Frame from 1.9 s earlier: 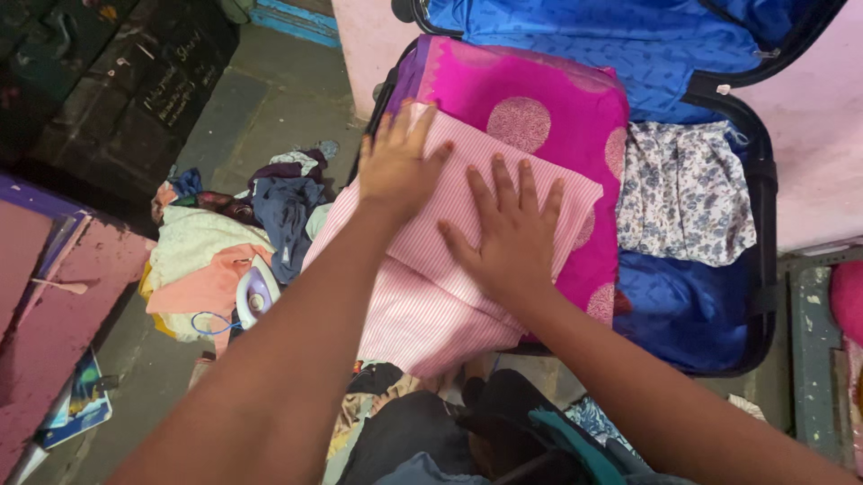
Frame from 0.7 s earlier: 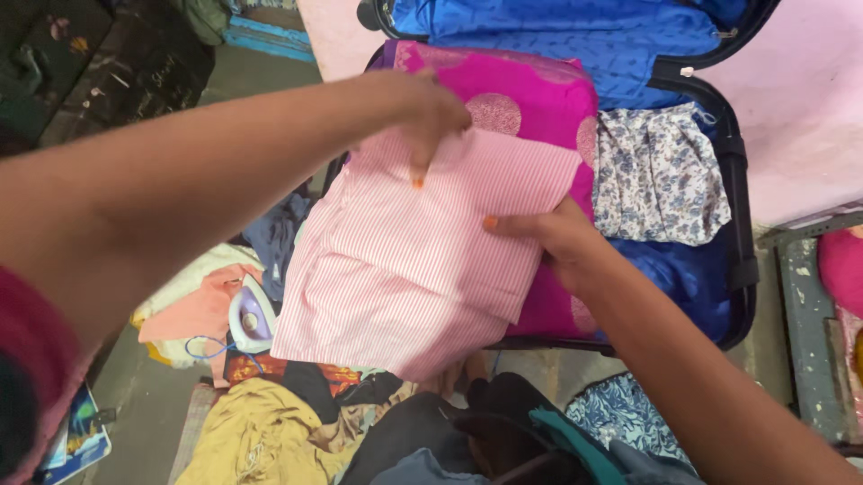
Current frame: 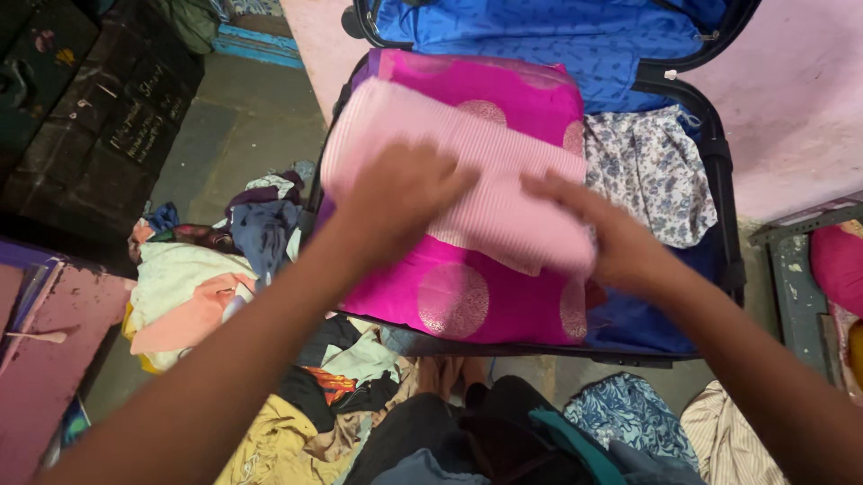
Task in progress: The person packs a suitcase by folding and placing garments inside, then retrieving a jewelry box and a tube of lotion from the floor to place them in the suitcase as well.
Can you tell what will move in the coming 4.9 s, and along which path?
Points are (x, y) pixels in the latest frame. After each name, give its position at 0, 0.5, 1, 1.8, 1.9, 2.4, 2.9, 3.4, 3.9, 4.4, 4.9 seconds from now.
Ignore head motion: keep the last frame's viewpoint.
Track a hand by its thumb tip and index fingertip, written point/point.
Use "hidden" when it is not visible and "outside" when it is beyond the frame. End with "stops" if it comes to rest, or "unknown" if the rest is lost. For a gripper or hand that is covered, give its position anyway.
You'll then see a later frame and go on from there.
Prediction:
pink striped garment: (472, 182) (451, 209) (452, 210) (452, 210) (451, 211) (448, 209) (449, 208) (450, 208) (449, 211) (448, 213) (458, 211)
left hand: (446, 196)/(467, 176) (458, 161)/(444, 120) (452, 172)/(434, 124) (453, 178)/(441, 131) (456, 182)/(443, 134) (447, 162)/(431, 118) (364, 130)/(351, 113) (468, 183)/(455, 132) (465, 184)/(453, 134) (448, 191)/(437, 139) (444, 191)/(432, 138)
right hand: (562, 259)/(532, 190) (462, 167)/(477, 131) (451, 195)/(471, 145) (460, 202)/(487, 152) (461, 201)/(487, 152) (456, 202)/(485, 149) (460, 200)/(491, 148) (466, 200)/(487, 151) (461, 201)/(485, 151) (456, 208)/(491, 150) (517, 149)/(514, 159)

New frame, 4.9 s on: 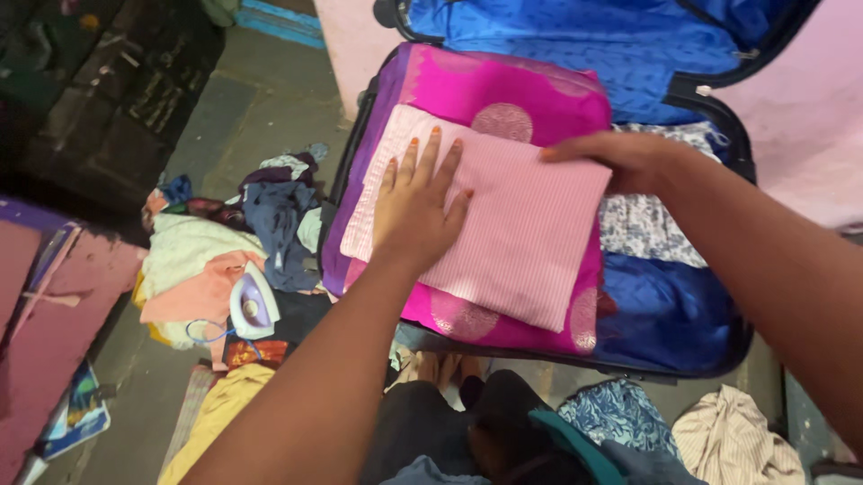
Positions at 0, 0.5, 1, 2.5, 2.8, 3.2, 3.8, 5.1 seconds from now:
pink striped garment: (479, 216) (482, 216) (586, 201) (657, 193) (648, 203) (649, 213) (641, 219) (646, 195)
left hand: (468, 195)/(460, 141) (465, 191)/(454, 138) (555, 191)/(510, 173) (656, 214)/(671, 112) (650, 216)/(666, 113) (635, 217)/(640, 100) (623, 217)/(625, 111) (599, 246)/(625, 146)
right hand: (545, 158)/(539, 167) (535, 228)/(533, 209) (637, 230)/(619, 211) (688, 152)/(751, 94) (666, 165)/(696, 126) (664, 117)/(689, 122) (656, 135)/(684, 123) (620, 205)/(668, 155)

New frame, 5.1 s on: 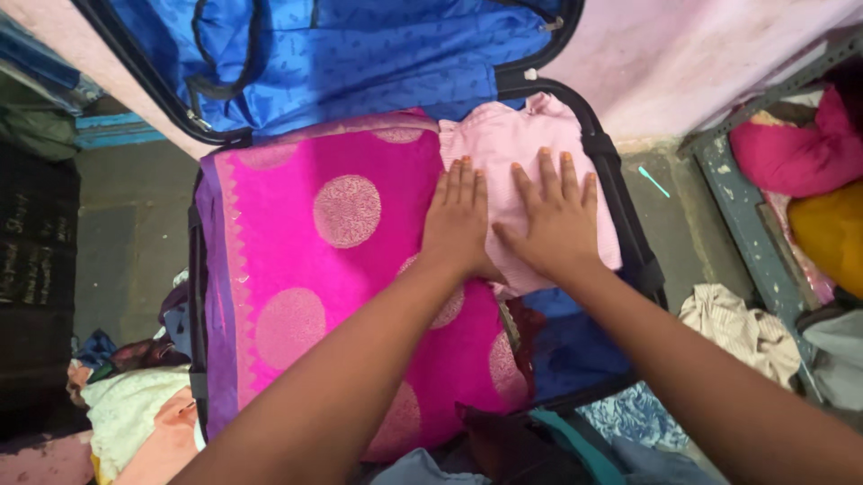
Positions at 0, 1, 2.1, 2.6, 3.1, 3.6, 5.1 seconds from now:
pink striped garment: (526, 191) (527, 192) (540, 216) stops
blue patterned scarf: (641, 418) (641, 418) (641, 418) (641, 418) (641, 418) (641, 418) (687, 408)
left hand: (496, 276)/(475, 169) (496, 297)/(486, 214) (539, 338)/(519, 300) (578, 365)/(525, 369) (573, 369)/(540, 372) (607, 409)/(593, 393) outside
right hand: (496, 230)/(518, 163) (518, 333)/(535, 265) (544, 424)/(558, 398) outside outside outside outside

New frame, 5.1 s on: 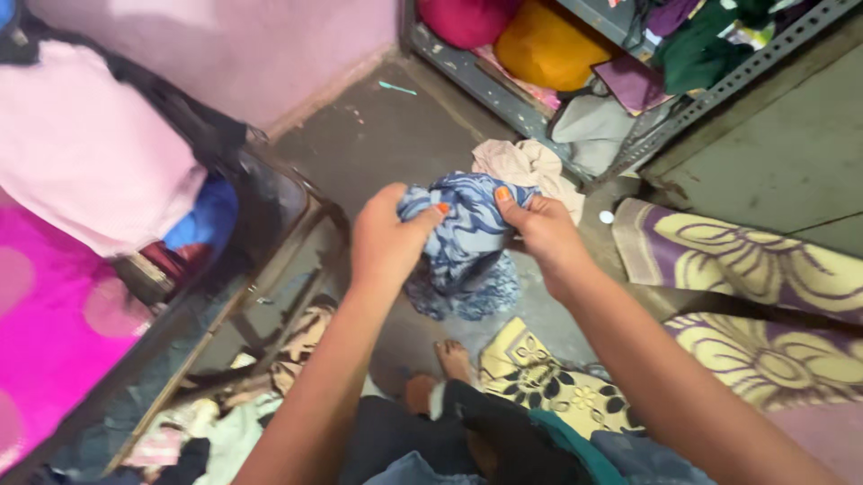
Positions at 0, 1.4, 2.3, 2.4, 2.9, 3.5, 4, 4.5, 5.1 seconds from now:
blue patterned scarf: (462, 242) (418, 269) (372, 258) (364, 254) (423, 297) (435, 296) (396, 323) (384, 254) (404, 289)
left hand: (447, 210)/(416, 202) (407, 233)/(391, 223) (210, 271)/(218, 275) (154, 311)/(169, 322) outside/(273, 461) outside outside outside outside
right hand: (501, 201)/(492, 218) (431, 210)/(443, 191) (324, 272)/(331, 258) (284, 288)/(287, 279) (212, 440)/(221, 432) outside outside (354, 412)/(357, 409) outside

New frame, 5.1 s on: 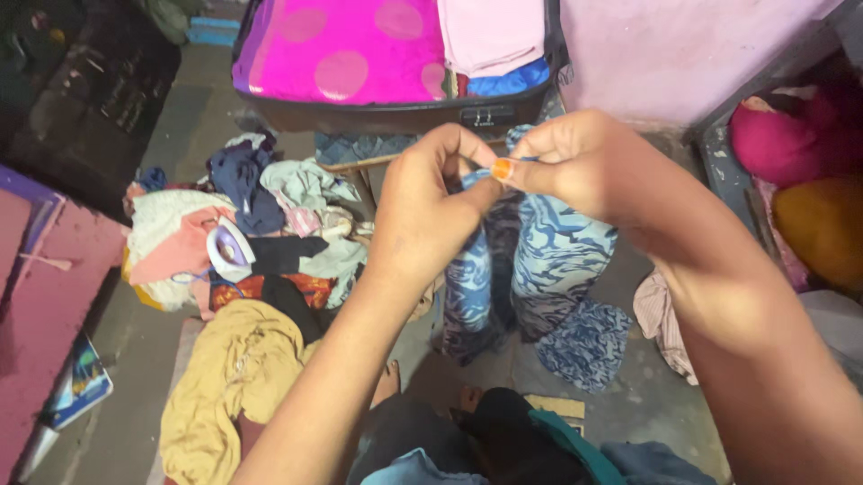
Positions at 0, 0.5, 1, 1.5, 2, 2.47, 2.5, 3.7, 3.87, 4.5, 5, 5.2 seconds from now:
blue patterned scarf: (533, 263) (534, 222) (540, 196) (468, 233) (462, 230) (482, 200) (482, 200) (504, 194) (485, 199) (465, 223) (457, 205) (466, 218)
left hand: (494, 181)/(489, 173) (502, 168)/(489, 188) (431, 158)/(439, 164) (500, 106)/(493, 110) (422, 157)/(423, 154) (304, 169)/(306, 155) (305, 164)/(308, 150) (311, 122)/(321, 119) (429, 125)/(434, 101) (453, 112)/(446, 104) (288, 143)/(290, 131) (318, 145)/(324, 138)
right hand: (508, 174)/(504, 177) (538, 94)/(540, 95) (696, 40)/(720, 45) (487, 113)/(473, 104) (474, 113)/(481, 137) (619, 32)/(620, 47) (630, 29)/(631, 49) (547, 48)/(551, 64) (493, 78)/(491, 97) (464, 111)/(470, 118) (579, 81)/(577, 106) (611, 75)/(611, 100)

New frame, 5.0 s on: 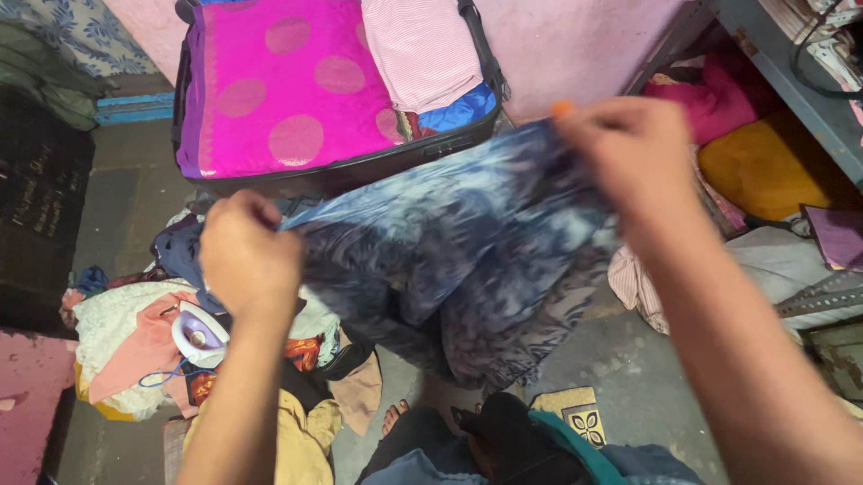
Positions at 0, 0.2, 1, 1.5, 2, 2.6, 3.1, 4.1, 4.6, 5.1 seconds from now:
blue patterned scarf: (465, 256) (474, 264) (450, 272) (460, 257) (471, 279) (462, 261) (500, 263) (468, 281) (478, 298) (467, 309)
left hand: (273, 232)/(272, 220) (302, 225)/(307, 216) (353, 193)/(343, 184) (217, 255)/(219, 251) (436, 176)/(442, 178) (332, 251)/(327, 223) (417, 207)/(432, 202) (417, 160)/(436, 181) (460, 203)/(470, 203) (438, 201)/(445, 211)
right hand: (557, 120)/(558, 141) (582, 108)/(585, 128) (467, 177)/(471, 178) (697, 69)/(695, 78) (448, 201)/(443, 210) (552, 125)/(551, 148) (576, 103)/(576, 130) (543, 179)/(541, 131) (503, 179)/(499, 158) (470, 208)/(461, 193)

